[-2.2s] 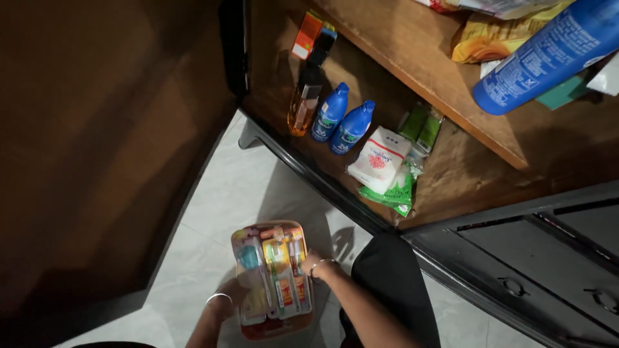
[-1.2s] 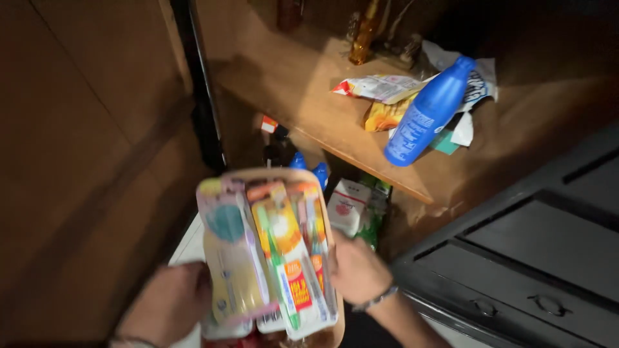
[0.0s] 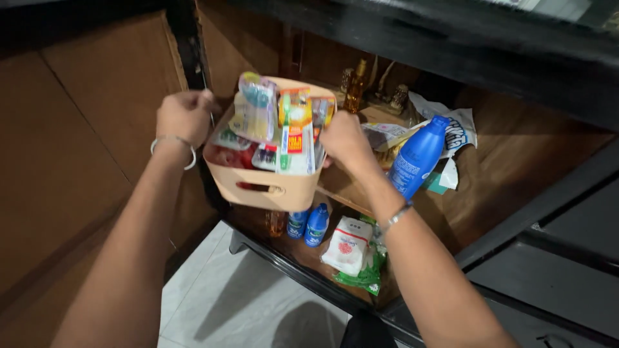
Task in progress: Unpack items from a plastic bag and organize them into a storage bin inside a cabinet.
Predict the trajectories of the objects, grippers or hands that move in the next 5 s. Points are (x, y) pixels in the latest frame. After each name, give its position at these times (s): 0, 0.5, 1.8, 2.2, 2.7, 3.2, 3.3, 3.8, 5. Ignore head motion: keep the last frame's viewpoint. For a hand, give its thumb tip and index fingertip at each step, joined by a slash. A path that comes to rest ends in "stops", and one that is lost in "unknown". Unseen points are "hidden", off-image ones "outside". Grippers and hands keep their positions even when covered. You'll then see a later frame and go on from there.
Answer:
peach storage bin filled with toothbrush packs: (271, 147) (263, 121) (261, 100) (264, 100) (267, 98) (269, 96) (268, 96) (266, 98) (273, 114)
left hand: (219, 101)/(214, 108) (293, 154)/(195, 121) (277, 124)/(206, 94) (280, 126)/(209, 93) (282, 125)/(212, 108) (284, 122)/(215, 107) (284, 122)/(215, 106) (285, 123)/(213, 107) (307, 299)/(305, 296)
right hand: (325, 136)/(322, 146) (317, 123)/(319, 119) (292, 155)/(299, 115) (296, 158)/(301, 117) (299, 156)/(303, 119) (298, 159)/(300, 121) (297, 159)/(300, 122) (296, 161)/(300, 125) (299, 163)/(301, 129)

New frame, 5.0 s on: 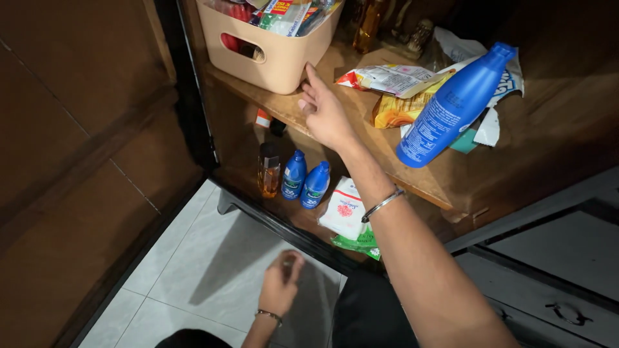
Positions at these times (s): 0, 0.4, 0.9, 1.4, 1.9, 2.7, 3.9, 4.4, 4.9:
blue coconut oil bottle: (315, 186) (315, 186) (315, 186) (315, 186) (315, 186) (322, 178) (395, 279) (513, 259) (425, 48)
left hand: (303, 259)/(300, 255) (294, 272)/(293, 270) (245, 253)/(279, 248) (265, 252)/(286, 227) (294, 268)/(304, 247) (327, 325)/(311, 312) (396, 313)/(347, 250) (483, 313)/(444, 231) (305, 50)/outside
right hand: (304, 106)/(311, 62) (313, 93)/(320, 70) (241, 281)/(232, 252) (289, 275)/(292, 251) (301, 263)/(305, 234) (312, 187)/(336, 168) (395, 327)/(407, 241) (453, 295)/(473, 228) (389, 90)/(425, 41)

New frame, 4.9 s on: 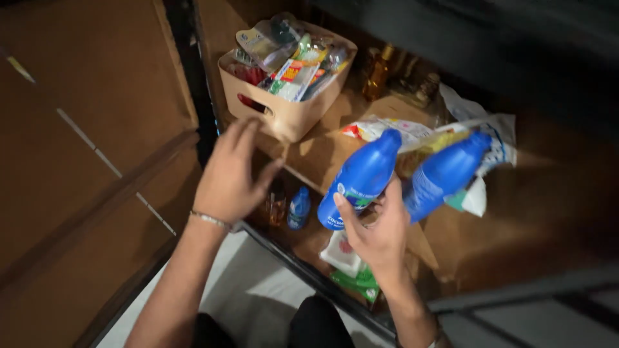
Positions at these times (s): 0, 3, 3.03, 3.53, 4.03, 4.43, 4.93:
peach storage bin filled with toothbrush packs: (286, 79) outside outside (264, 345) hidden hidden hidden
blue coconut oil bottle: (360, 180) hidden hidden hidden (374, 141) (391, 104) (326, 46)
left hand: (283, 166)/(263, 126) outside outside outside (275, 237)/(278, 231) (328, 104)/(320, 89) (305, 103)/(295, 85)
right hand: (336, 202)/(367, 167) (310, 345)/(298, 345) (310, 347)/(298, 347) (298, 329)/(294, 321) (333, 225)/(339, 211) (359, 116)/(403, 101) (308, 58)/(335, 42)

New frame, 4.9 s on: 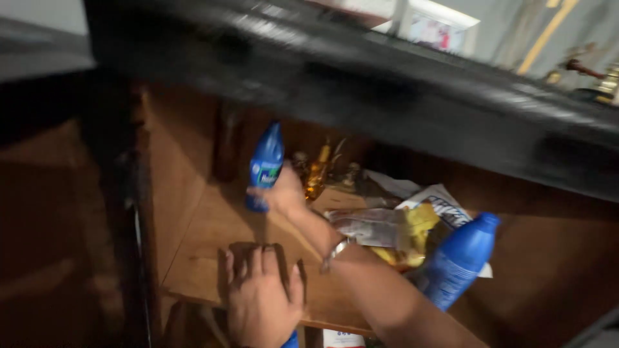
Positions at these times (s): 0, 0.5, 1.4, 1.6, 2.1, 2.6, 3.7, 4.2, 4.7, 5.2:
blue coconut oil bottle: (265, 168) (254, 140) stops
blue coconut oil bottle: (457, 263) (457, 263) (457, 263) (457, 263) (432, 241) (346, 218) (287, 140) (285, 145) (285, 140) (286, 134)
blue coconut oil bottle: (291, 340) (291, 340) (291, 340) (291, 340) (291, 340) (291, 340) (291, 340) (291, 340) (291, 340) (310, 338)
left hand: (294, 266)/(270, 244) (287, 290)/(265, 243) (281, 290)/(262, 246) (277, 269)/(261, 242) (280, 261)/(271, 241) (286, 267)/(275, 241) (301, 297)/(282, 248) (303, 282)/(281, 230) unknown
right hand: (251, 188)/(274, 164) (239, 163)/(263, 149) (240, 176)/(261, 144) (261, 194)/(269, 166) (442, 270)/(466, 230) (338, 230)/(361, 201) (274, 153)/(297, 136) (265, 166)/(302, 137) outside/(350, 346) outside/(312, 320)

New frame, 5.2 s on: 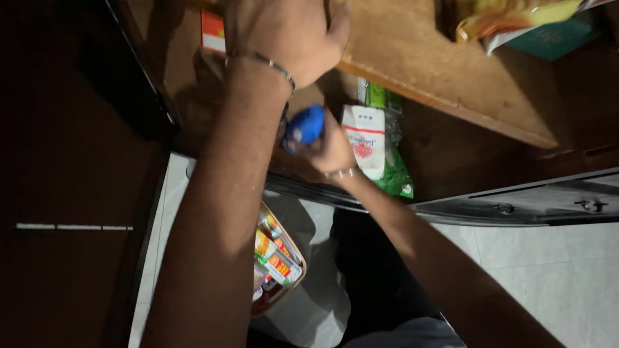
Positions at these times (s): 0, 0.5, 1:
blue coconut oil bottle: (303, 130) hidden outside
left hand: outside/(315, 12) outside outside
right hand: (289, 146)/(309, 113) outside outside

